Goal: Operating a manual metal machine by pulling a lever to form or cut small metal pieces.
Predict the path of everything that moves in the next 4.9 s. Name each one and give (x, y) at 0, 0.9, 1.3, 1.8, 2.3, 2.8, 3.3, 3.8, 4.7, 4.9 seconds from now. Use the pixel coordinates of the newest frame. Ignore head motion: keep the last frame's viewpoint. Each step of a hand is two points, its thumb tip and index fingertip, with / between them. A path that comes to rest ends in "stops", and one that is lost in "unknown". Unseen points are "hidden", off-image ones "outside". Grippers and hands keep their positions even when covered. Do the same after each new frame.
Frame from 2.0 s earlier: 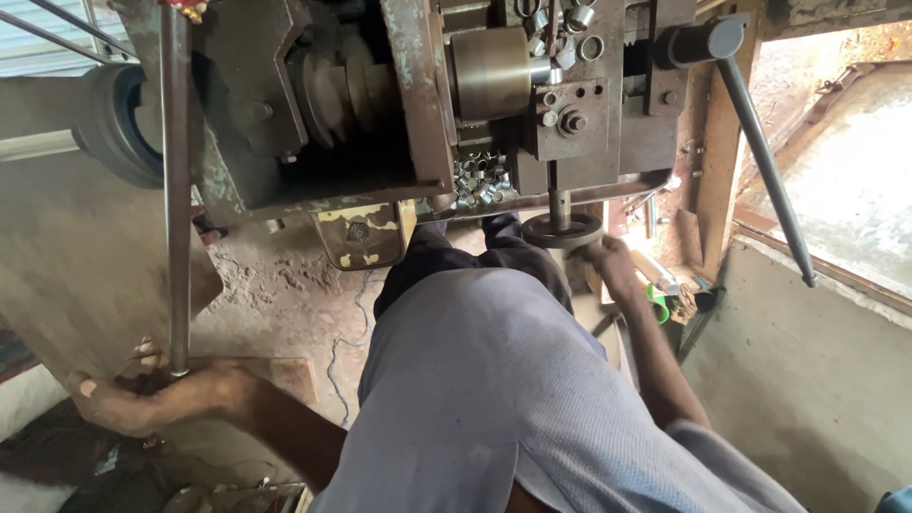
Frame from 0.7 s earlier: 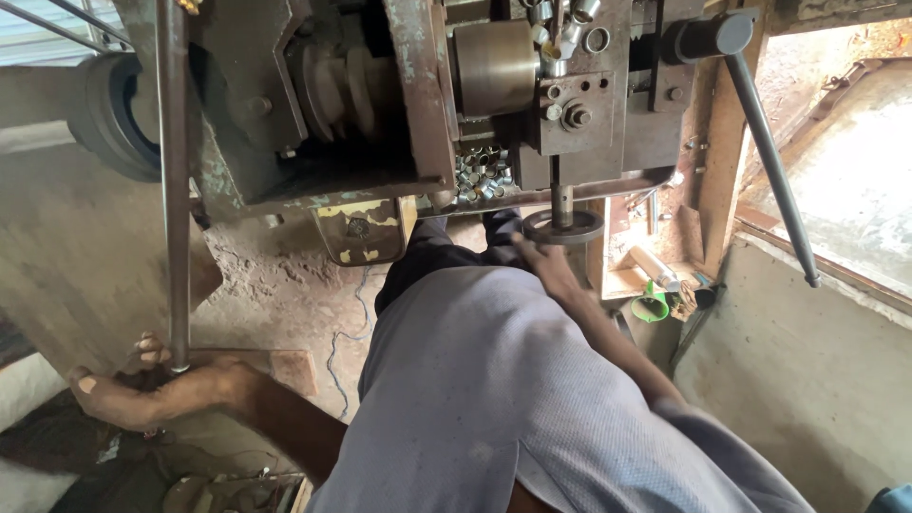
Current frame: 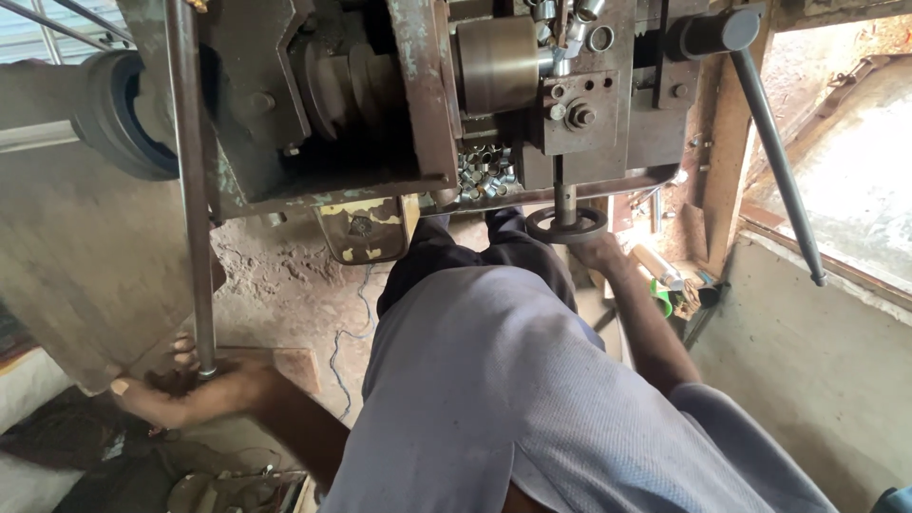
long steel lever with red cloth tie: (194, 182) (205, 192) (203, 194) (178, 194) (178, 195) (185, 187) (183, 190) (183, 190) (199, 194) (192, 195)
left hand: (187, 351)/(125, 388) (205, 360)/(158, 395) (203, 356)/(151, 392) (131, 406)/(77, 398) (95, 404)/(89, 366) (104, 400)/(94, 361) (97, 397)/(96, 358) (101, 395)/(96, 359) (187, 355)/(130, 397) (165, 382)/(112, 393)
right hand: (557, 228)/(549, 226) (532, 237)/(525, 227) (529, 230)/(531, 227) (512, 238)/(515, 239) (532, 248)/(532, 237) (630, 224)/(594, 259) (634, 219)/(598, 254) (545, 238)/(533, 246) (527, 240)/(521, 234) (526, 240)/(521, 235)

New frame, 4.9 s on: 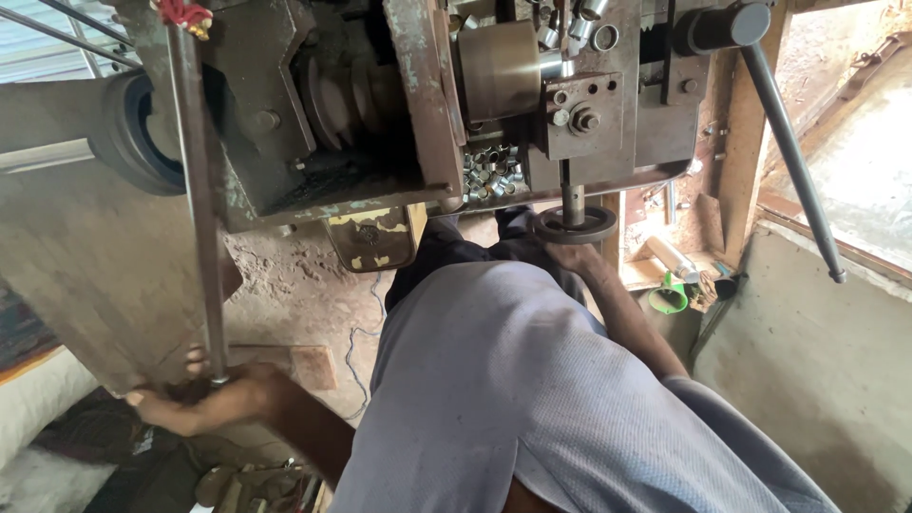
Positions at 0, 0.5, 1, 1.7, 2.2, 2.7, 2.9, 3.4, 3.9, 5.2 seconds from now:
left hand: (182, 383)/(132, 393) (127, 412)/(121, 374) (123, 407)/(121, 367) (135, 409)/(97, 389) (199, 355)/(142, 409) (115, 405)/(111, 365) (147, 402)/(105, 387) (152, 404)/(116, 380) (127, 411)/(136, 370) (147, 402)/(107, 411)
right hand: (535, 234)/(531, 228) (559, 234)/(553, 216) (641, 212)/(596, 222) (524, 233)/(534, 219) (558, 239)/(549, 226) (541, 251)/(536, 250) (591, 232)/(581, 227) (632, 212)/(595, 219) (644, 210)/(604, 239) (532, 244)/(529, 247)

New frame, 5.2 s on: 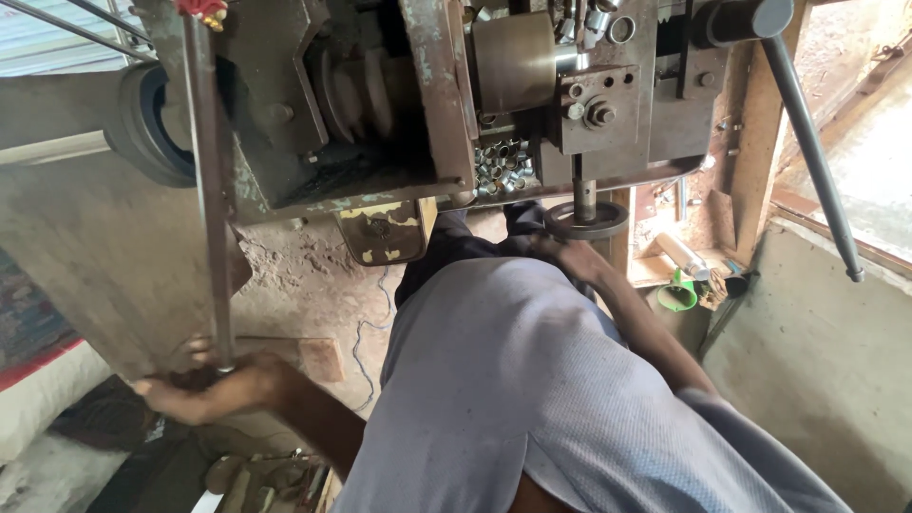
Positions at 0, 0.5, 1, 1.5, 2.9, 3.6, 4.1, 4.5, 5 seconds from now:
left hand: (159, 389)/(119, 397) (165, 398)/(137, 370) (189, 378)/(143, 384) (148, 399)/(127, 374) (156, 390)/(132, 380) (194, 379)/(143, 384) (176, 394)/(142, 377) (165, 398)/(155, 370) (189, 374)/(140, 374)
right hand: (541, 241)/(538, 244) (567, 241)/(561, 243) (656, 209)/(606, 220) (544, 227)/(542, 235) (568, 242)/(565, 239) (659, 209)/(613, 231) (555, 237)/(546, 233) (556, 243)/(555, 236) (554, 252)/(553, 239)

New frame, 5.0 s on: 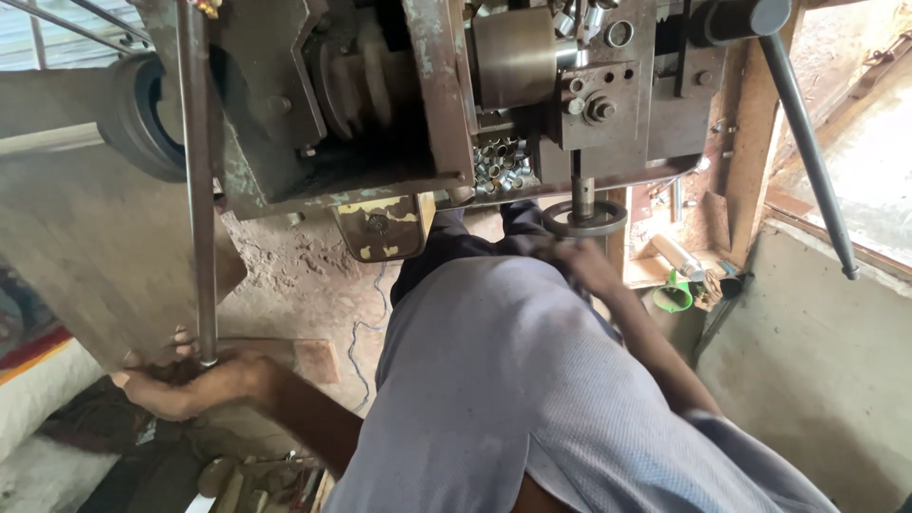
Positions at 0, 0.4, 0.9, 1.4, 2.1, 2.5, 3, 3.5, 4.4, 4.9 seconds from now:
long steel lever with red cloth tie: (201, 181) (196, 183) (201, 182) (206, 185) (220, 179) (211, 180) (206, 184) (204, 182) (216, 183) (201, 189)
left hand: (179, 373)/(128, 373) (144, 399)/(126, 358) (151, 390)/(132, 365) (138, 393)/(146, 354) (207, 341)/(163, 381) (143, 396)/(145, 351) (137, 398)/(145, 356) (137, 394)/(155, 354) (212, 344)/(167, 383) (131, 399)/(150, 359)
right hand: (550, 249)/(548, 236) (546, 242)/(544, 236) (655, 203)/(607, 220) (548, 230)/(542, 242) (582, 222)/(572, 216) (602, 229)/(592, 223) (646, 207)/(608, 209) (654, 202)/(611, 215) (589, 227)/(565, 219) (597, 227)/(595, 214)

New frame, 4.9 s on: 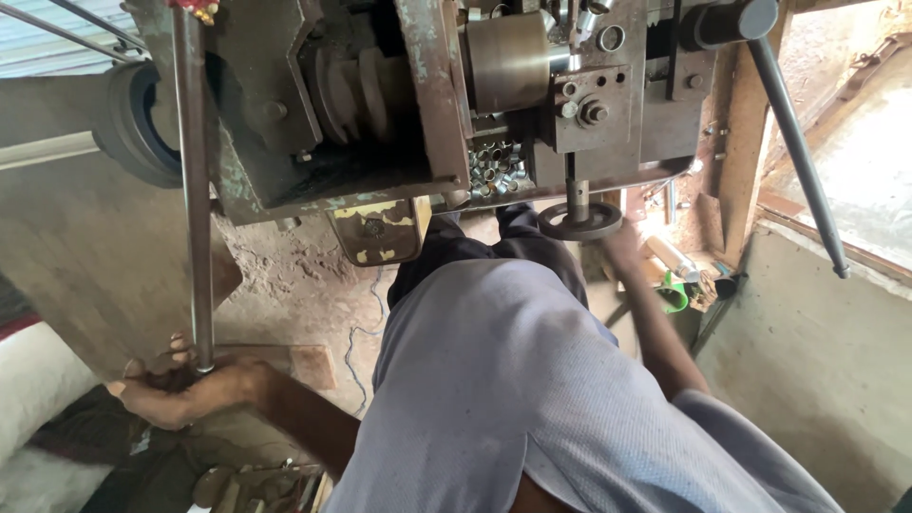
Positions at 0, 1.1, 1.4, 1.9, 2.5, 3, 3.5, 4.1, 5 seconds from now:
long steel lever with red cloth tie: (197, 188) (202, 184) (197, 184) (216, 181) (200, 188) stops
left hand: (125, 398)/(145, 358) (146, 397)/(131, 364) (131, 392)/(146, 353) (208, 346)/(162, 388) (153, 380)/(122, 374) (172, 367)/(126, 383) (152, 390)/(127, 374) (169, 387)/(129, 379) (134, 395)/(138, 356)
right hand: (594, 227)/(591, 214) (633, 210)/(600, 213) (579, 221)/(573, 226) (583, 225)/(566, 219) (551, 237)/(547, 236) (651, 210)/(607, 228) (624, 213)/(591, 240) (552, 239)/(545, 240) (547, 244)/(542, 251)

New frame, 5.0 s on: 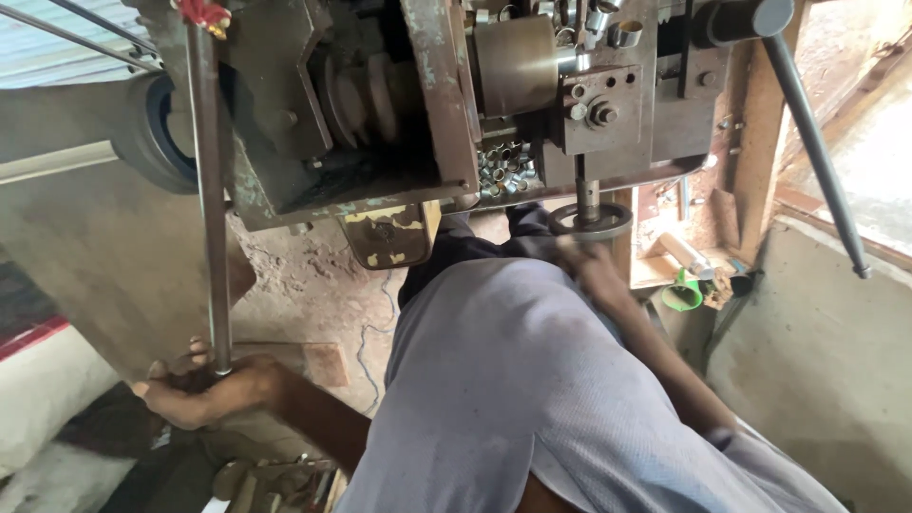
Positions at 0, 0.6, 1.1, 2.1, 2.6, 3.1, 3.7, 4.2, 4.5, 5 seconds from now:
left hand: (155, 400)/(158, 362) (141, 398)/(161, 367) (140, 398)/(163, 364) (187, 375)/(142, 396) (164, 408)/(150, 380) (155, 404)/(166, 362) (148, 396)/(170, 362) (224, 355)/(181, 403) (147, 405)/(155, 364) (145, 403)/(162, 365)
right hand: (556, 240)/(552, 248) (656, 198)/(616, 229) (554, 234)/(554, 217) (560, 248)/(556, 248) (605, 218)/(586, 231) (661, 199)/(617, 223) (581, 218)/(579, 221) (588, 226)/(577, 217) (556, 244)/(562, 250) (594, 225)/(585, 238)

